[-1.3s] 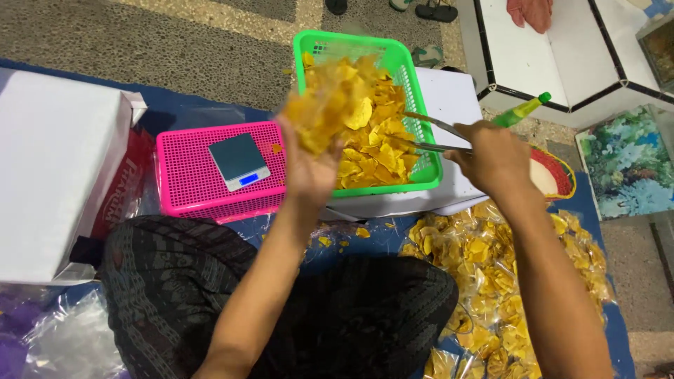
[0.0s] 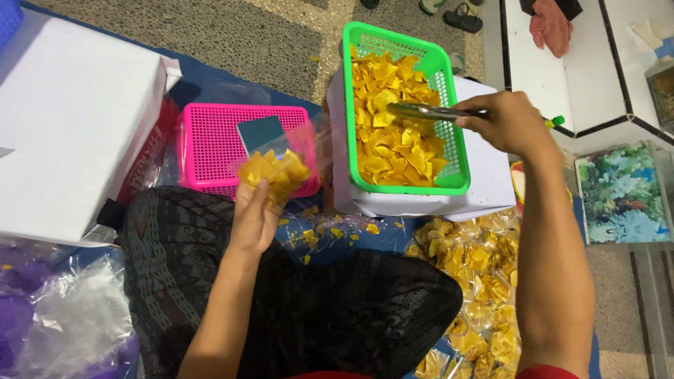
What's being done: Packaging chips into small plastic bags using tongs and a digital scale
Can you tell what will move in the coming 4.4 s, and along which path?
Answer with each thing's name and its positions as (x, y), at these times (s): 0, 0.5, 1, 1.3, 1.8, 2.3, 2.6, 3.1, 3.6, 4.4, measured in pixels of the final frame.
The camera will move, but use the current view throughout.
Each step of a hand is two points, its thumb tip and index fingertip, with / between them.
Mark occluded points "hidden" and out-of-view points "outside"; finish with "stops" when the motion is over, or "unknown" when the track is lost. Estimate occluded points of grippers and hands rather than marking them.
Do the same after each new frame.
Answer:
metal tongs: (440, 113) (556, 108) (588, 128) (576, 133) (587, 143) (558, 196) (522, 203) (513, 227) (486, 232) (469, 234)
clear plastic bag of chips: (282, 166) (384, 120) (416, 123) (411, 126) (419, 126) (434, 175) (417, 185) (413, 200) (412, 218) (401, 218)
clump of yellow chips: (385, 106) (489, 63) (471, 96) (455, 97) (463, 103) hidden hidden hidden hidden hidden
left hand: (265, 179)/(263, 154) (376, 150)/(368, 128) (414, 151)/(400, 127) (406, 146)/(393, 125) (400, 162)/(400, 126) (407, 203)/(418, 160) (397, 214)/(419, 167) (383, 231)/(408, 166) (381, 226)/(382, 186) (371, 193)/(366, 184)
right hand: (457, 121)/(452, 110) (586, 135)/(586, 111) (617, 156)/(621, 127) (594, 157)/(598, 131) (623, 177)/(625, 132) (612, 221)/(602, 200) (560, 227)/(548, 191) (560, 266)/(553, 219) (531, 269)/(524, 230) (505, 271)/(503, 235)

